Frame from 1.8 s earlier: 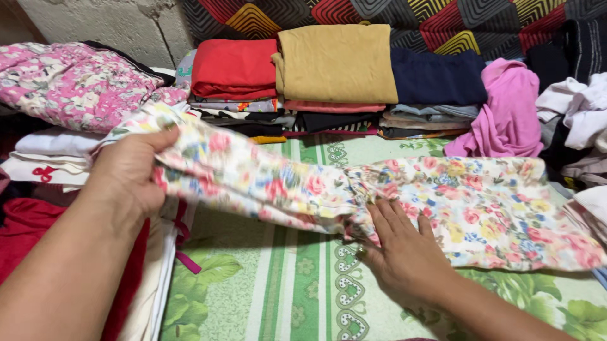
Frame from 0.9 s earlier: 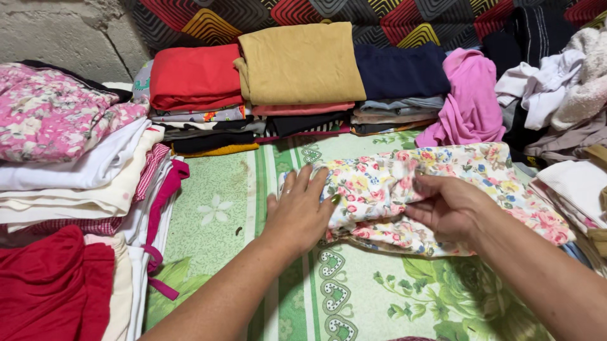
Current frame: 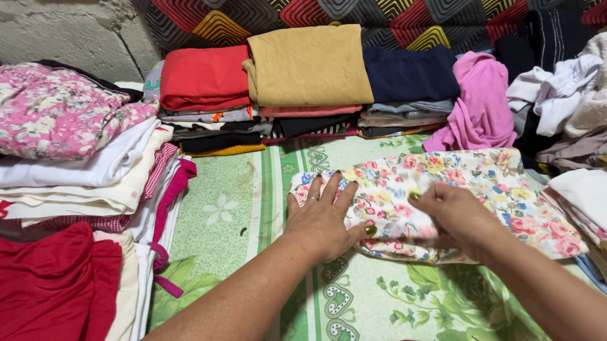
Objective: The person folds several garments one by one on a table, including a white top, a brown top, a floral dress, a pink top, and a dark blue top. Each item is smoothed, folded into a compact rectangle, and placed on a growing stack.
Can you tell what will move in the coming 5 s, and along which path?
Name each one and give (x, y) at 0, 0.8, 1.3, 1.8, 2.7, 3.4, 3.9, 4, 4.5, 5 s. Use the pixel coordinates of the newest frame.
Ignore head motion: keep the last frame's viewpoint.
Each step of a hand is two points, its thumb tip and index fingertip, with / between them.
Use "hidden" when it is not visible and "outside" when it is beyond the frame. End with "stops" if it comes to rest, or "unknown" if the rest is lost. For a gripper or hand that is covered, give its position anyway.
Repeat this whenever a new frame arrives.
white floral dress: (417, 204) (448, 207) (371, 207) (273, 225) (337, 230) (330, 226) (329, 230) (336, 229) (337, 224) (354, 216)
left hand: (368, 232)/(352, 182) (318, 193)/(302, 186) (262, 176)/(264, 166) (192, 191)/(190, 178) (314, 183)/(304, 156) (327, 213)/(314, 181) (278, 217)/(256, 205) (295, 233)/(280, 220) (318, 201)/(301, 176) (311, 202)/(271, 182)
right hand: (412, 201)/(423, 212) (381, 190)/(385, 165) (311, 178)/(284, 189) (240, 185)/(215, 194) (357, 185)/(352, 172) (334, 192)/(334, 173) (361, 198)/(367, 178) (358, 182)/(359, 169) (332, 182)/(329, 163) (380, 181)/(390, 167)

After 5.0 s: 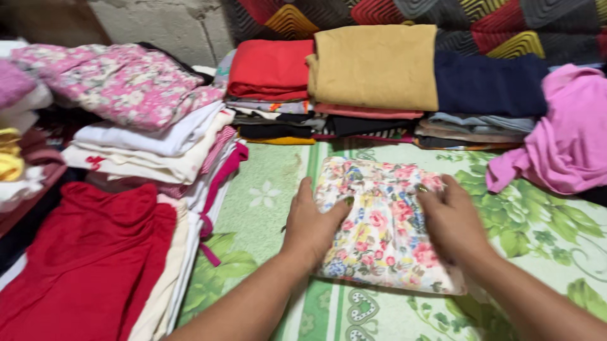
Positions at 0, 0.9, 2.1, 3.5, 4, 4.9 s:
white floral dress: (381, 225) (132, 65) (157, 99) stops
pink top: (564, 137) (564, 137) (557, 129) (422, 206) (396, 222) (359, 191)
left hand: (343, 206)/(307, 181) (127, 43)/(113, 19) (357, 256)/(359, 225) (276, 144)/(275, 134) (353, 225)/(359, 208) (282, 205)/(278, 175)
right hand: (419, 195)/(432, 183) (197, 85)/(193, 56) (516, 193)/(509, 181) (567, 158)/(556, 164) (462, 250)/(454, 226) (449, 246)/(448, 253)

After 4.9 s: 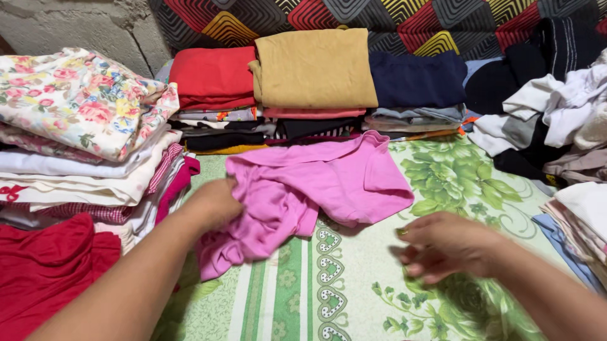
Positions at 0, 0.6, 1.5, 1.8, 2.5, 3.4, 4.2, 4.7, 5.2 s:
pink top: (308, 189) (308, 192) (317, 194) (323, 171) (323, 172) (456, 185) (346, 211) (340, 208) (342, 205)
left hand: (243, 212)/(236, 182) (230, 137)/(236, 132) (379, 220)/(378, 222) (269, 134)/(273, 128) (312, 112)/(325, 109) (502, 108)/(518, 87) (260, 201)/(248, 188) (249, 191)/(250, 180) (247, 196)/(248, 185)
right hand: (405, 232)/(405, 238) (457, 132)/(441, 136) (383, 209)/(377, 178) (463, 161)/(448, 158) (391, 196)/(378, 164) (406, 173)/(396, 149) (405, 219)/(403, 208) (432, 219)/(427, 214) (406, 191)/(401, 186)

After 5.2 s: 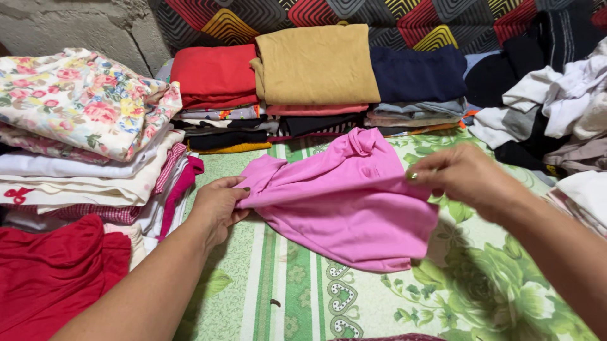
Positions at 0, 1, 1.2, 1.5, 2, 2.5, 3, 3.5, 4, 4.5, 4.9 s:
pink top: (346, 199) (432, 120) (395, 180) (442, 51) (404, 230) (373, 191) (361, 190) (339, 191) (334, 189) (342, 184) (328, 167)
left hand: (249, 190)/(250, 180) (261, 129)/(280, 108) (304, 142)/(307, 130) (335, 42)/(335, 18) (297, 264)/(303, 249) (298, 229)/(282, 221) (278, 217)/(283, 212) (248, 206)/(246, 204) (240, 222)/(236, 216) (244, 217)/(239, 210) (262, 168)/(263, 158)
right hand: (412, 184)/(406, 179) (523, 137)/(489, 118) (485, 151)/(466, 141) (593, 47)/(583, 32) (527, 268)/(500, 258) (406, 111)/(400, 106) (398, 160)/(403, 141) (412, 171)/(408, 178) (315, 222)/(304, 188) (335, 207)/(325, 180) (284, 206)/(264, 138)

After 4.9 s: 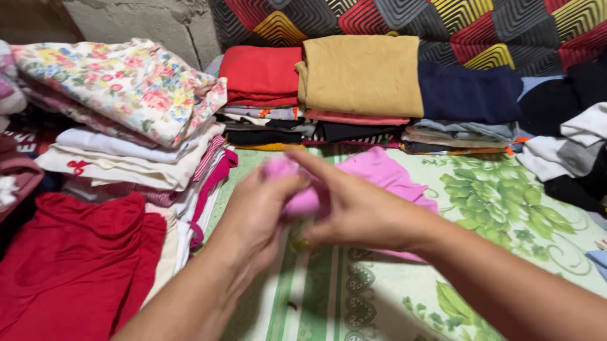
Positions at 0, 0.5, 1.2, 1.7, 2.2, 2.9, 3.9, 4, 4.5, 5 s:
pink top: (365, 180) (366, 170) (366, 228) (357, 222) (362, 225) (365, 214) (353, 210) (345, 213) (337, 217) (341, 229)
left hand: (299, 173)/(301, 163) (321, 177)/(311, 154) (344, 175)/(339, 170) (314, 146)/(314, 151) (329, 171)/(321, 162) (395, 213)/(391, 183) (292, 182)/(295, 175) (287, 177)/(294, 175) (299, 191)/(303, 184) (298, 239)/(305, 256)
right hand: (316, 213)/(304, 143) (460, 152)/(454, 150) (440, 217)/(446, 203) (438, 213)/(447, 196) (457, 207)/(462, 199) (416, 206)/(416, 184) (426, 151)/(416, 150) (412, 145)/(404, 144) (370, 214)/(377, 206) (375, 249)/(365, 249)

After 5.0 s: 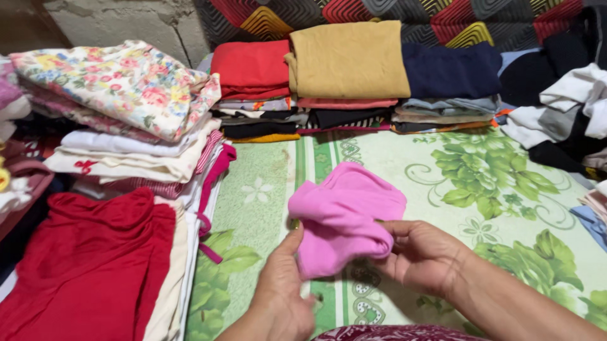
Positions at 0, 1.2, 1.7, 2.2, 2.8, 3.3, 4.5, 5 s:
pink top: (343, 218) (147, 199) (134, 214) stops
dark blue-gray top: hidden hidden hidden outside outside outside outside (422, 163)
left hand: (302, 222)/(309, 239) (39, 271)/outside (192, 199)/(157, 152) (401, 259)/(398, 212) outside outside (598, 159)/outside (434, 54)/(458, 73)
right hand: (377, 227)/(367, 229) (137, 173)/(133, 155) (220, 168)/(220, 151) (431, 237)/(427, 226) outside outside outside (442, 197)/(441, 187)

